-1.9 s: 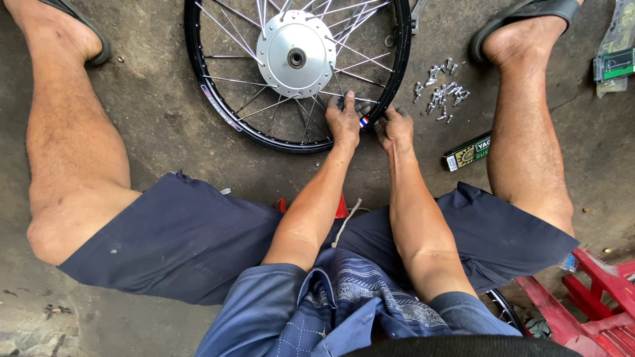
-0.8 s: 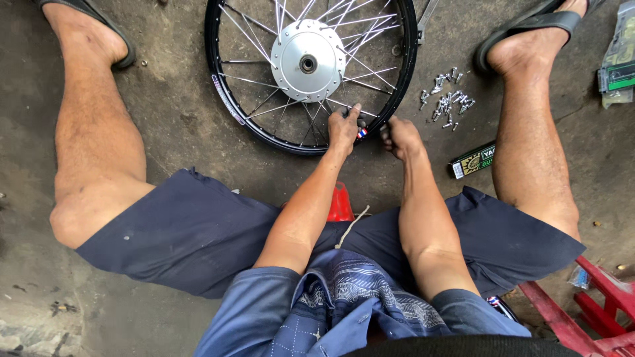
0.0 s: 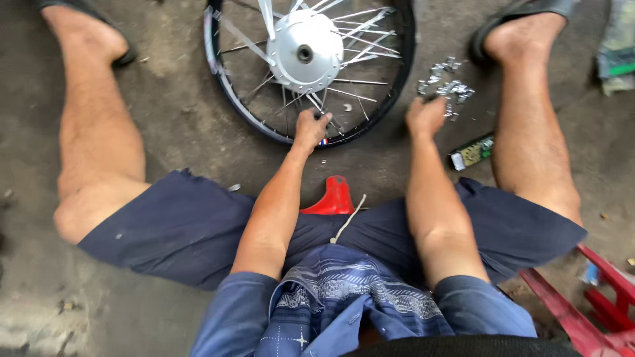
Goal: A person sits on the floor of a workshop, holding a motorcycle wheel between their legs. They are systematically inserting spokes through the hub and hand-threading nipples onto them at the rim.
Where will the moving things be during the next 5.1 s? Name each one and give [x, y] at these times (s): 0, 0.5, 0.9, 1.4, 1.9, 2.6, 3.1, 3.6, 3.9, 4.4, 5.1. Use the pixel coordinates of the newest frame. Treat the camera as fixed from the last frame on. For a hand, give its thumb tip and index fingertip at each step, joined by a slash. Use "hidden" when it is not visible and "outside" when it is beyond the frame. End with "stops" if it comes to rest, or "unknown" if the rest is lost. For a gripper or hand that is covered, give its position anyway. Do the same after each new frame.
left hand: [335, 113]/[328, 115] [333, 97]/[328, 94] [333, 78]/[333, 85] [354, 92]/[356, 98] [355, 94]/[356, 98] [355, 95]/[355, 99] [357, 112]/[343, 107] [371, 103]/[362, 114] [368, 109]/[359, 118] [336, 132]/[328, 137] [370, 93]/[364, 91]
right hand: [419, 97]/[436, 96] [415, 100]/[426, 97] [392, 107]/[391, 113] [373, 118]/[379, 113] [370, 120]/[374, 121] [371, 122]/[376, 121] [369, 116]/[370, 122] [391, 107]/[375, 118] [392, 105]/[373, 120] [419, 88]/[434, 79] [418, 93]/[430, 90]

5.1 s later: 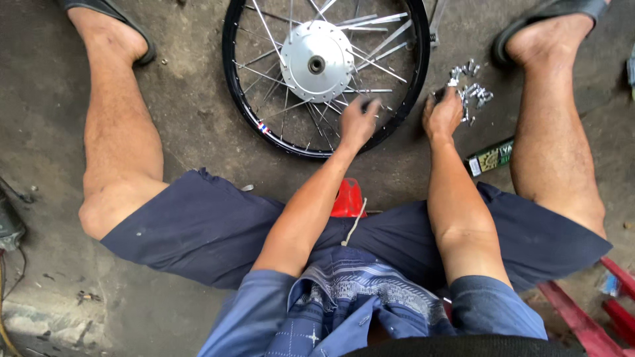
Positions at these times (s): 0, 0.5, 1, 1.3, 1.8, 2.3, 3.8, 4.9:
left hand: [382, 97]/[377, 95] [347, 102]/[342, 107] [363, 112]/[362, 118] [368, 112]/[364, 116] [362, 108]/[360, 114] [376, 102]/[371, 108] [375, 118]/[372, 126] [368, 120]/[363, 128]
right hand: [432, 97]/[444, 95] [419, 107]/[429, 99] [389, 130]/[387, 132] [391, 130]/[390, 132] [388, 130]/[387, 130] [386, 119]/[388, 119] [380, 131]/[385, 131] [423, 93]/[425, 97]

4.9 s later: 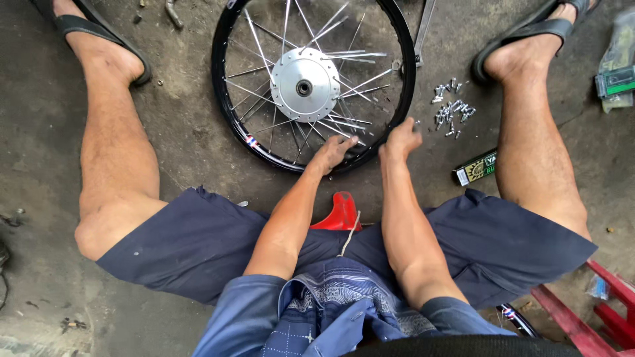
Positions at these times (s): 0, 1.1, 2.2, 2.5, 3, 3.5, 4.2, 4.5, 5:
left hand: [363, 140]/[358, 148] [364, 140]/[361, 144] [362, 138]/[358, 142] [360, 138]/[356, 143] [364, 140]/[353, 139] [360, 140]/[349, 140] [359, 140]/[350, 135] [357, 140]/[349, 138] [358, 146]/[355, 145]
right hand: [412, 114]/[415, 118] [370, 146]/[375, 142] [367, 146]/[371, 142] [366, 147]/[369, 143] [379, 138]/[375, 143] [358, 139]/[353, 143] [354, 137]/[352, 147] stops

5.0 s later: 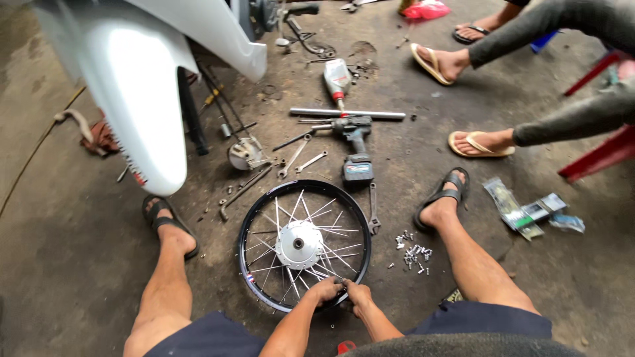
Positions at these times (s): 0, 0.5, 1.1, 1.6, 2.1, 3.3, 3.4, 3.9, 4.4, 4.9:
left hand: [348, 288]/[347, 290] [348, 284]/[340, 290] [343, 299]/[343, 296] [345, 293]/[341, 296] [343, 298]/[340, 301] [335, 290]/[335, 291] [332, 277]/[333, 284] [329, 291]/[327, 288] [323, 304]/[319, 308] [342, 284]/[338, 286]
right hand: [343, 282]/[342, 291] [342, 282]/[343, 292] [336, 292]/[339, 299] [343, 285]/[345, 304] [343, 281]/[351, 252] [329, 274]/[334, 282] [331, 275]/[334, 282] [355, 255]/[362, 254] [337, 292]/[345, 299] [392, 269]/[402, 266]

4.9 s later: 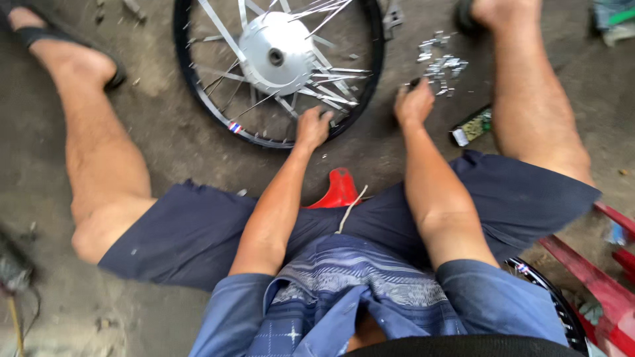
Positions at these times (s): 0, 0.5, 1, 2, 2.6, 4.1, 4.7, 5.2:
small silver spoke nipple: [414, 83] [361, 126] [339, 137] hidden hidden hidden hidden hidden
left hand: [336, 112]/[330, 110] [334, 108]/[335, 106] [333, 107]/[334, 105] [335, 109]/[334, 109] [340, 119]/[330, 121] [331, 130]/[317, 132] [341, 57]/[331, 79] [333, 35]/[347, 46]
right hand: [405, 87]/[419, 82] [366, 115]/[366, 121] [343, 130]/[344, 130] [336, 130]/[336, 131] [336, 131]/[334, 135] [434, 87]/[451, 83] [397, 68]/[403, 72] [369, 108]/[368, 109]

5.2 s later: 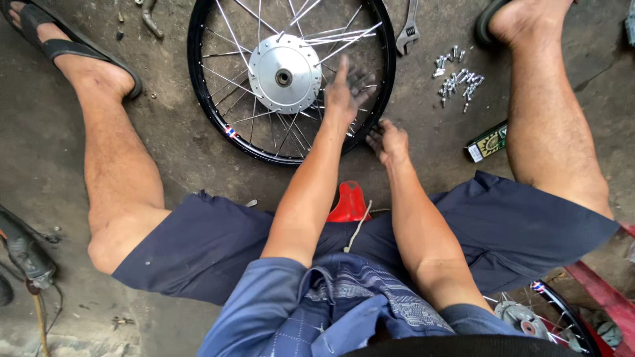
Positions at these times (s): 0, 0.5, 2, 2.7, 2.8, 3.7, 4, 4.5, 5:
black-rimmed spoked motorcycle wheel with silver hub: [289, 74] [286, 76] [287, 73] [285, 72] [286, 75] [283, 77] [281, 79] [278, 82] [285, 79]
left hand: [344, 54]/[359, 64] [369, 95]/[363, 101] [373, 93]/[370, 102] [374, 104]/[366, 106] [371, 110]/[368, 113] [353, 136]/[345, 138] [353, 135]/[339, 137] [342, 148]/[332, 147] [334, 142]/[316, 155]
right hand: [380, 122]/[379, 123] [377, 121]/[379, 119] [379, 103]/[382, 101] [381, 115]/[381, 115] [378, 116]/[378, 118] [341, 141]/[344, 149] [343, 149]/[345, 152] [437, 100]/[449, 100] [442, 88]/[455, 91]

